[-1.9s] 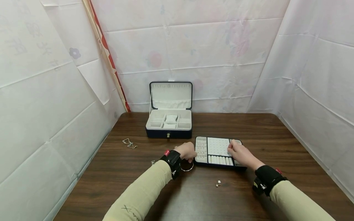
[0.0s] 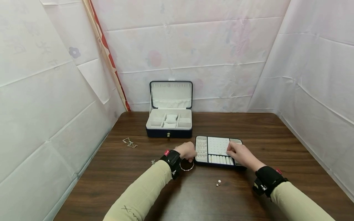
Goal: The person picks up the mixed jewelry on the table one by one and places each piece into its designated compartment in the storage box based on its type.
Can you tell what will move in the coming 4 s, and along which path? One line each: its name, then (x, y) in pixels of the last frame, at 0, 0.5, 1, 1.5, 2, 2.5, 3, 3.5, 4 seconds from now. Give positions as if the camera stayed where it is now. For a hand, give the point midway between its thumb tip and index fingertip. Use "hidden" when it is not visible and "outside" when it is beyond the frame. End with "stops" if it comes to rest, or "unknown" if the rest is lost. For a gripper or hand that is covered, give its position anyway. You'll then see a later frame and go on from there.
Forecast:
right hand: (224, 153) (223, 152) (220, 151) (214, 164) (212, 174) (212, 184) (211, 186) (213, 185) (214, 183)

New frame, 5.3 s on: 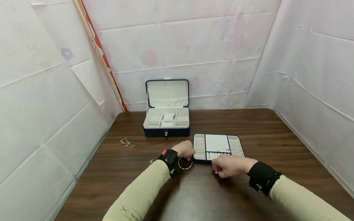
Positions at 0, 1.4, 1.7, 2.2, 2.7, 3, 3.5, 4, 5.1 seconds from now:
small pearl earring: (216, 173) (216, 158) (218, 154) (220, 151) (222, 147) (221, 147) (222, 148) stops
right hand: (214, 173) (213, 160) (216, 156) (218, 153) (219, 148) (220, 147) (219, 148) stops

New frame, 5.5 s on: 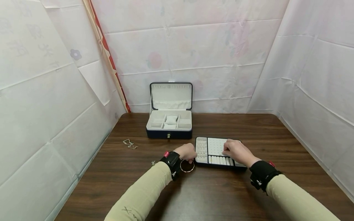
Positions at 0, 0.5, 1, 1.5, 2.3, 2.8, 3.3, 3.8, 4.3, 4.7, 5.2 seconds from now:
right hand: (220, 154) (221, 155) (221, 154) (221, 154) (224, 149) (236, 146) (240, 150) (241, 152) (241, 155) stops

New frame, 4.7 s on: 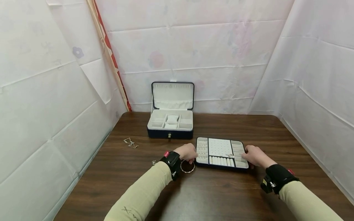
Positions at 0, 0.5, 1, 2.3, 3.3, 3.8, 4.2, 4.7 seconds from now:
navy jewelry tray with white compartments: (221, 153) (222, 153) (222, 153) (226, 149) (229, 146) (229, 146) (230, 145) hidden
navy jewelry box with hinged lid: (171, 122) (171, 122) (171, 122) (171, 122) (171, 121) (169, 124) (168, 129) hidden
left hand: (188, 159) (189, 159) (188, 159) (163, 133) (163, 130) (161, 132) (160, 140) unknown
right hand: (241, 157) (241, 157) (241, 157) (247, 154) (251, 152) stops

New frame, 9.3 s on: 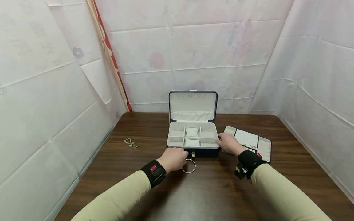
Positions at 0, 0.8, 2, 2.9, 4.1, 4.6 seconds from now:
thin metal bangle: (189, 166) (189, 166) (187, 166) (185, 167) (184, 146) hidden
left hand: (180, 162) (179, 164) (176, 163) (178, 160) (176, 141) unknown

